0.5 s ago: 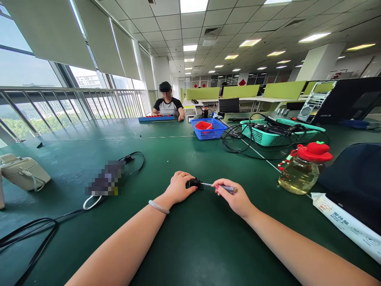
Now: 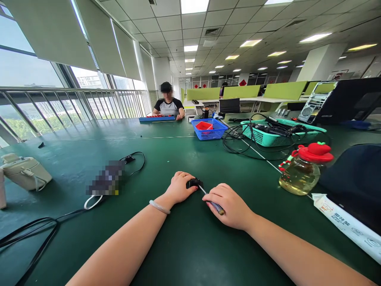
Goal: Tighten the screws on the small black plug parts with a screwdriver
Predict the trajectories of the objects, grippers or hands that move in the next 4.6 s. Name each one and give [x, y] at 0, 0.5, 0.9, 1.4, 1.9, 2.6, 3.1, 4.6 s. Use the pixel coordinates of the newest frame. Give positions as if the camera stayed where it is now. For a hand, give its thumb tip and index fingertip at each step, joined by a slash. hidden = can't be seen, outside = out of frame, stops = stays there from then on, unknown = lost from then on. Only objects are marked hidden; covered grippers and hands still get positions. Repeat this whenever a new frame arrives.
small screwdriver with purple handle: [213, 202] [211, 202] [211, 200] [211, 200] [215, 190] [218, 182] [206, 167] [191, 182]
small black plug end piece: hidden hidden hidden hidden [201, 176] [196, 168] stops
right hand: [209, 202]/[203, 202] [208, 203]/[201, 203] [207, 200]/[202, 200] [208, 200]/[201, 200] [213, 191]/[207, 190] [214, 180]/[212, 184] [201, 156]/[201, 173] [182, 178]/[193, 188]

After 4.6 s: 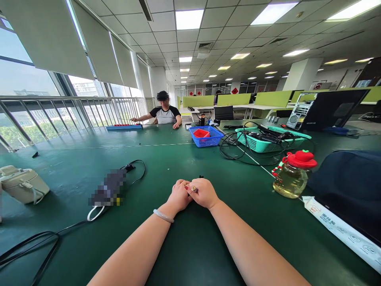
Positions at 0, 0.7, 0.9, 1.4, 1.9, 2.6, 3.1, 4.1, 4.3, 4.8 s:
small screwdriver with purple handle: [193, 189] [204, 180] [196, 188] [192, 187] [196, 182] [191, 181] [206, 174] [219, 173] [218, 173] [213, 177]
small black plug end piece: [201, 176] [201, 176] [201, 176] [201, 176] [201, 176] [201, 176] [201, 176] [201, 176] [201, 176] [201, 186]
left hand: [193, 195]/[193, 188] [195, 195]/[192, 187] [191, 192]/[189, 191] [188, 191]/[189, 192] [194, 196]/[192, 191] [193, 194]/[194, 191] [198, 196]/[196, 189] [189, 186]/[189, 186] [195, 188]/[196, 183] [193, 191]/[195, 183]
right hand: [185, 185]/[196, 195] [197, 173]/[200, 185] [186, 182]/[193, 193] [184, 182]/[191, 193] [188, 178]/[191, 166] [190, 180]/[183, 172] [206, 170]/[206, 159] [226, 170]/[231, 169] [224, 170]/[229, 169] [219, 169]/[222, 168]

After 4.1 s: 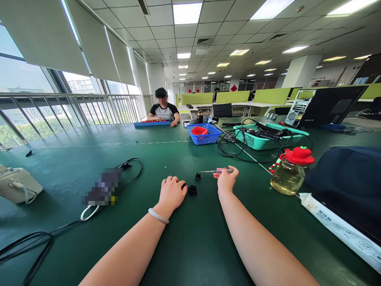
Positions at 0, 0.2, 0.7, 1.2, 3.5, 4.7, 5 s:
small screwdriver with purple handle: [217, 171] [216, 171] [210, 175] stops
black plug body: [190, 190] [191, 190] [188, 187] [193, 191] [71, 238] [82, 238] [83, 238]
small black plug end piece: [198, 176] [198, 176] [195, 185] hidden [93, 233] [96, 231] [97, 232]
left hand: [186, 184]/[186, 184] [192, 186]/[193, 181] [189, 189]/[192, 181] [200, 195]/[199, 192] [80, 232]/[82, 227] [93, 229]/[100, 218] [94, 229]/[101, 220]
right hand: [223, 167]/[229, 167] [221, 168]/[227, 167] [217, 167]/[219, 166] stops

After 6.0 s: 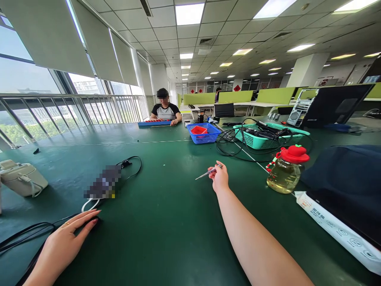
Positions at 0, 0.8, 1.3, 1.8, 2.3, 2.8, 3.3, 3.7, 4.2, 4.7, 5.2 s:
black plug body: [80, 229] [82, 230] [82, 229] [83, 228] [84, 226] [90, 224] [90, 225] [90, 225] [185, 186] [189, 182] [187, 183]

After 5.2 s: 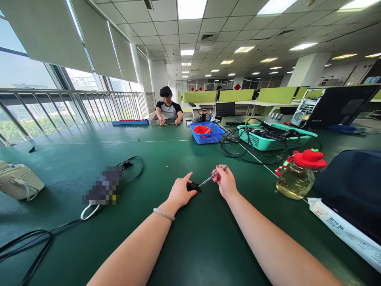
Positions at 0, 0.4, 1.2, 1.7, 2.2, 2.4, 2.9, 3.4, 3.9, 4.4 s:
small screwdriver with purple handle: [213, 176] [208, 178] [206, 177] [209, 177] [207, 178] [207, 177] [203, 176] stops
left hand: [196, 192]/[192, 172] [195, 192]/[196, 181] stops
right hand: [216, 165]/[218, 168] [201, 177]/[201, 175] [201, 176]/[202, 171] [203, 174]/[205, 169] [202, 176]/[204, 169] [201, 177]/[203, 168] [202, 174]/[199, 166] [202, 172]/[200, 163] [202, 171]/[201, 162] [206, 169]/[203, 161]

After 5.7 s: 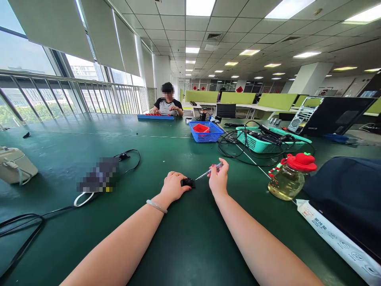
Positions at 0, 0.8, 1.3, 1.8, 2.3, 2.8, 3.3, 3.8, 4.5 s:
small screwdriver with purple handle: [210, 171] [200, 170] [205, 170] [210, 171] [195, 174] [188, 181] [187, 181] [202, 171] [207, 169]
left hand: [190, 188]/[188, 180] [190, 189]/[187, 180] [192, 189]/[190, 181] [192, 189]/[192, 181] [191, 188]/[191, 182] [188, 186]/[187, 188] [188, 186]/[188, 189] [193, 191]/[192, 183] [193, 186]/[194, 174]
right hand: [214, 165]/[218, 159] [201, 169]/[201, 158] [204, 167]/[210, 157] [211, 166]/[218, 155] [195, 176]/[189, 164] [188, 183]/[180, 174] [189, 182]/[181, 174] [201, 170]/[202, 160] [210, 164]/[213, 156]

